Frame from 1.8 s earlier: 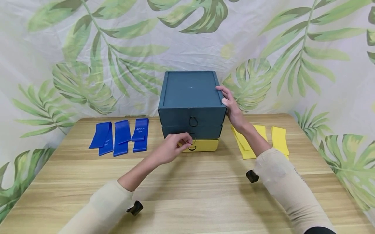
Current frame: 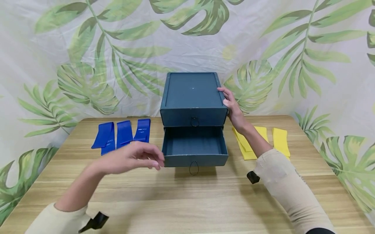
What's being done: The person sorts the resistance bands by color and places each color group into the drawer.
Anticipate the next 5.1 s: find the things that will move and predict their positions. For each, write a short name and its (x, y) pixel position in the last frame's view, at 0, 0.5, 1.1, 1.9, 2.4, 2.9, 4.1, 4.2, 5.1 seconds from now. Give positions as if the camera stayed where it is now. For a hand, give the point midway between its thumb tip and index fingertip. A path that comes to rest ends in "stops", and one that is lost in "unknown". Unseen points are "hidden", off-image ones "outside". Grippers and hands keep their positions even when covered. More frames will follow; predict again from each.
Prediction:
blue resistance band: (142, 131) (142, 131) (142, 131) (144, 136) (143, 137) (145, 135) (149, 135) (151, 137) (157, 128)
left hand: (155, 162) (138, 134) (139, 122) (139, 122) (139, 125) (135, 122) (139, 123) (140, 124) (147, 117)

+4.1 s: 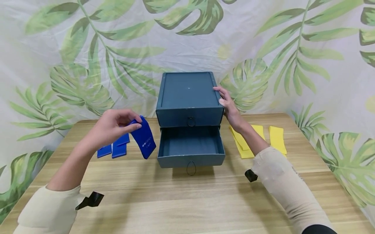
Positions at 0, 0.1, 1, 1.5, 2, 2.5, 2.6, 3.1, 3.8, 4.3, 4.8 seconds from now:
blue resistance band: (144, 137) (145, 139) (151, 130) (182, 128) (208, 129) (215, 136) (211, 138) (192, 148) (189, 150) stops
left hand: (134, 125) (135, 125) (143, 118) (175, 113) (202, 114) (208, 127) (202, 131) (179, 142) (171, 145) (158, 132) (127, 124)

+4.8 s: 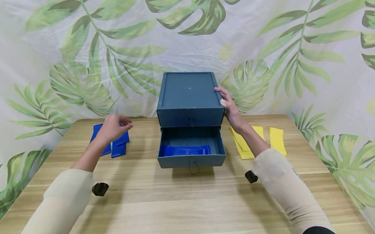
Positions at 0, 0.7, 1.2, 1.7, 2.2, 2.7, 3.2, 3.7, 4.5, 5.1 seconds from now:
blue resistance band: (120, 142) (120, 141) (119, 141) (119, 142) (121, 139) (129, 133) (141, 122) (164, 118) (206, 129) (215, 134)
left hand: (127, 124) (119, 131) (115, 125) (113, 127) (116, 125) (121, 116) (131, 107) (154, 105) (202, 119) (210, 125)

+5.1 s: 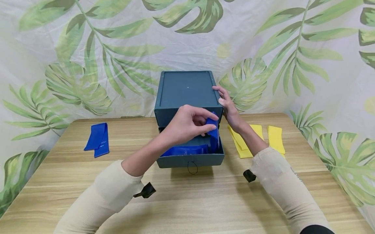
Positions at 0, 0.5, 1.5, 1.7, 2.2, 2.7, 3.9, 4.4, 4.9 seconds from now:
blue resistance band: (213, 134) (195, 147) (189, 149) stops
blue resistance band: (98, 139) (98, 139) (98, 139) (98, 139) (98, 139) (102, 140) (103, 139) (107, 139) hidden
left hand: (208, 125) (184, 140) (141, 123) (121, 117) (98, 121) (93, 129) (92, 128) (98, 125) (115, 121)

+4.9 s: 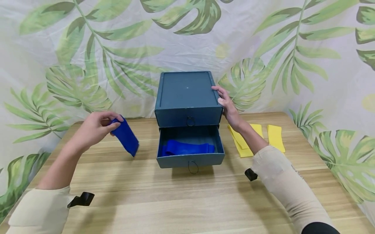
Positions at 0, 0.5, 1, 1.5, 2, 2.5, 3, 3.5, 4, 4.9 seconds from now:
blue resistance band: (125, 136) (135, 130) (140, 124) (157, 124) (188, 126) (209, 130) (209, 141) (194, 147) (192, 148) (190, 148)
left hand: (115, 122) (127, 119) (131, 112) (150, 112) (184, 113) (205, 118) (199, 131) (180, 141) (172, 145) (184, 175)

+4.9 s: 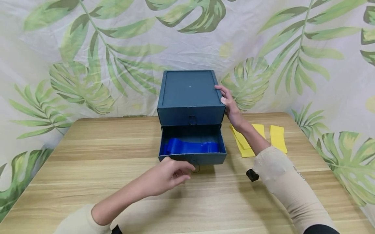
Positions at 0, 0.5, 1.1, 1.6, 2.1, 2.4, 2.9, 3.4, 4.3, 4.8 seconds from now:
dark teal drawer: (193, 157) (193, 155) (193, 132) stops
yellow drawer: hidden hidden (192, 145) (192, 145) (192, 145) (192, 145) (192, 145) (192, 145) (190, 148) (192, 156)
left hand: (185, 174) (184, 172) (185, 145) (180, 124) (172, 99) (168, 96) stops
right hand: (211, 93) (211, 92) (210, 92) (211, 92) (211, 92) (211, 92) (215, 97) (206, 139) (185, 156) (186, 171)

